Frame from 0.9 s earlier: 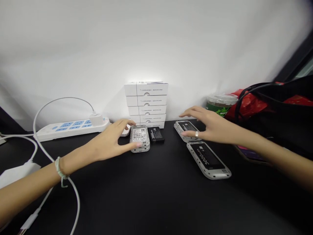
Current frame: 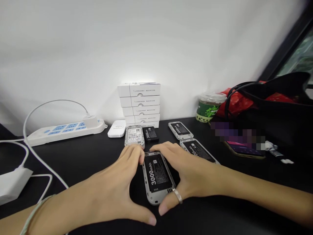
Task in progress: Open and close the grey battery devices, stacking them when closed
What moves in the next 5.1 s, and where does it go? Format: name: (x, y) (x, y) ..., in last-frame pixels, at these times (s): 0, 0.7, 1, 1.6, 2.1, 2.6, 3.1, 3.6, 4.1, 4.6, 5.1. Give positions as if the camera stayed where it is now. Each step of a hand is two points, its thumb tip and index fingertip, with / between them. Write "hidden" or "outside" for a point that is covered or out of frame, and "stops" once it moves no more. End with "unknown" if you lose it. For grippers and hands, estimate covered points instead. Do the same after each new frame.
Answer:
grey battery device: (158, 176) (160, 179) (156, 173) (165, 189) (163, 188) (156, 165) (135, 134) stops
grey battery device: (199, 152) (199, 152) (199, 152) (199, 152) (199, 152) (199, 152) (200, 155) (200, 155) (176, 178) (162, 184) (163, 186)
black 3000mAh battery: (157, 172) (159, 175) (156, 170) (163, 182) (156, 134) (152, 132) stops
black 3000mAh battery: (199, 151) (199, 151) (199, 151) (199, 151) (199, 151) (199, 151) (199, 152) (200, 152) (176, 174) (161, 179) (161, 178)
left hand: (157, 220)/(142, 168) (164, 205)/(147, 170) (161, 199)/(143, 164) (162, 226)/(146, 177) (166, 230)/(151, 168) (153, 188)/(137, 152) (136, 144)/(120, 130) (137, 145)/(122, 133) (154, 183)/(145, 152) (165, 227)/(150, 165) (163, 227)/(144, 170)
right hand: (162, 211)/(149, 158) (154, 164)/(157, 160) (154, 181)/(155, 166) (154, 184)/(164, 164) (154, 130)/(165, 123) (156, 124)/(165, 122) (205, 164)/(199, 147) (211, 173)/(192, 139) (184, 215)/(165, 158) (157, 193)/(158, 165) (165, 191)/(166, 161)

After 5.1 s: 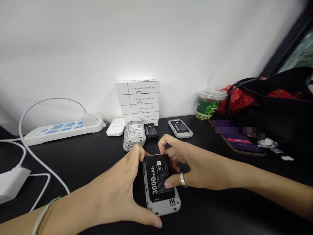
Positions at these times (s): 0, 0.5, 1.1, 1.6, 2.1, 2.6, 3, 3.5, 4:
grey battery device: (161, 185) (161, 185) (155, 166) (133, 130) stops
grey battery device: (180, 129) (180, 129) (180, 129) (180, 129) (181, 129) (162, 174) (160, 177) (160, 181) (160, 185)
black 3000mAh battery: (159, 177) (153, 129) (150, 128) (150, 128) (150, 128) (150, 128) (150, 128) (150, 128) hidden
black 3000mAh battery: (179, 127) hidden hidden (179, 127) (181, 127) (162, 170) (158, 172) (159, 153) (151, 127)
left hand: (162, 225)/(143, 168) (164, 230)/(148, 167) (153, 195)/(138, 150) (133, 140)/(115, 125) (133, 140)/(120, 126) (159, 214)/(142, 177) (160, 211)/(143, 170) (158, 211)/(145, 162) (158, 217)/(146, 172)
right hand: (164, 190)/(165, 160) (153, 128)/(161, 122) (172, 132)/(178, 128) (182, 132)/(179, 119) (180, 140)/(176, 121) (163, 212)/(158, 158) (148, 178)/(155, 160) (165, 152)/(171, 135) (151, 124)/(161, 121)

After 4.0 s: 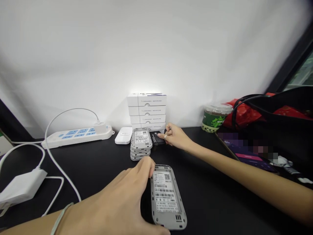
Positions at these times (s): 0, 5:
grey battery device: (167, 196) (139, 136)

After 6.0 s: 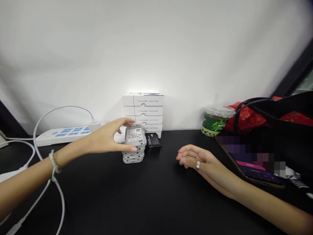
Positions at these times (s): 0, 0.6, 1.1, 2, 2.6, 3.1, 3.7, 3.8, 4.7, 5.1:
grey battery device: (135, 136) (146, 158) (157, 188) (155, 187) (156, 190) (156, 189) (177, 187) (182, 171) (170, 148) (170, 148)
black 3000mAh battery: (153, 140) (153, 140) (153, 140) (159, 148) (155, 165) (155, 184) (175, 182) (181, 167) (169, 146) (169, 146)
left hand: (137, 148)/(135, 125) (145, 183)/(148, 136) outside/(159, 173) (155, 227)/(147, 157) (156, 229)/(147, 147) (156, 228)/(149, 151) (148, 208)/(148, 184) (135, 197)/(134, 188) (137, 152)/(136, 127) (137, 157)/(135, 125)
right hand: (181, 157)/(181, 154) (181, 158)/(180, 155) (177, 155)/(178, 153) (162, 149)/(171, 147) (159, 173)/(158, 152) (159, 204)/(150, 168) (189, 222)/(168, 165) (191, 197)/(180, 157) (184, 156)/(187, 146) (185, 153)/(186, 145)

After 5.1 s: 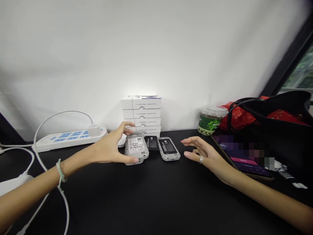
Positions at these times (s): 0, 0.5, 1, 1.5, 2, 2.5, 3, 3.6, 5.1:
grey battery device: hidden (134, 145) (134, 145) (134, 145) (134, 145) (134, 145) (134, 145) (134, 145) (158, 197)
grey battery device: (136, 146) (154, 195) (156, 193) (155, 194) (155, 194) (157, 196) (167, 192) (185, 147) (183, 148)
black 3000mAh battery: (152, 142) (152, 142) (152, 142) (153, 144) (157, 180) (156, 191) (166, 187) (185, 145) hidden
left hand: (138, 158)/(135, 127) (148, 233)/(154, 174) outside/(149, 171) (153, 233)/(149, 168) (148, 231)/(144, 162) (156, 234)/(146, 167) outside/(152, 179) outside/(149, 190) outside/(153, 163)
right hand: (183, 152)/(184, 144) (183, 152)/(185, 145) (169, 151)/(169, 139) (155, 155)/(153, 135) (159, 208)/(155, 166) (158, 215)/(150, 172) (179, 230)/(154, 159) (190, 161)/(185, 140) (158, 158)/(153, 141)

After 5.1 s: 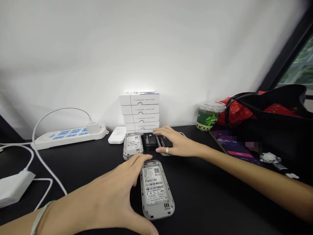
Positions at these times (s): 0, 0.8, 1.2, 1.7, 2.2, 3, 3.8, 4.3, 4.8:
grey battery device: hidden hidden hidden hidden hidden (133, 145) (152, 180) stops
grey battery device: (156, 189) (157, 187) (157, 183) (159, 184) (161, 186) (196, 164) stops
black 3000mAh battery: hidden (149, 140) (149, 140) (149, 140) (149, 140) (149, 140) (149, 140) (149, 142) (152, 148)
black 3000mAh battery: (150, 140) (155, 164) (156, 178) (158, 179) (160, 181) (196, 162) stops
left hand: outside/(152, 158) (157, 230)/(145, 173) (157, 219)/(142, 169) (157, 216)/(143, 168) (161, 228)/(147, 173) (133, 160)/(133, 134) (154, 219)/(153, 159) (156, 218)/(151, 159) (155, 217)/(144, 160)
right hand: (157, 153)/(152, 137) (165, 183)/(158, 145) (166, 206)/(154, 162) (159, 199)/(152, 158) (167, 226)/(147, 163) (205, 180)/(194, 151) (182, 163)/(175, 148) (153, 152)/(147, 136) (156, 161)/(153, 133)

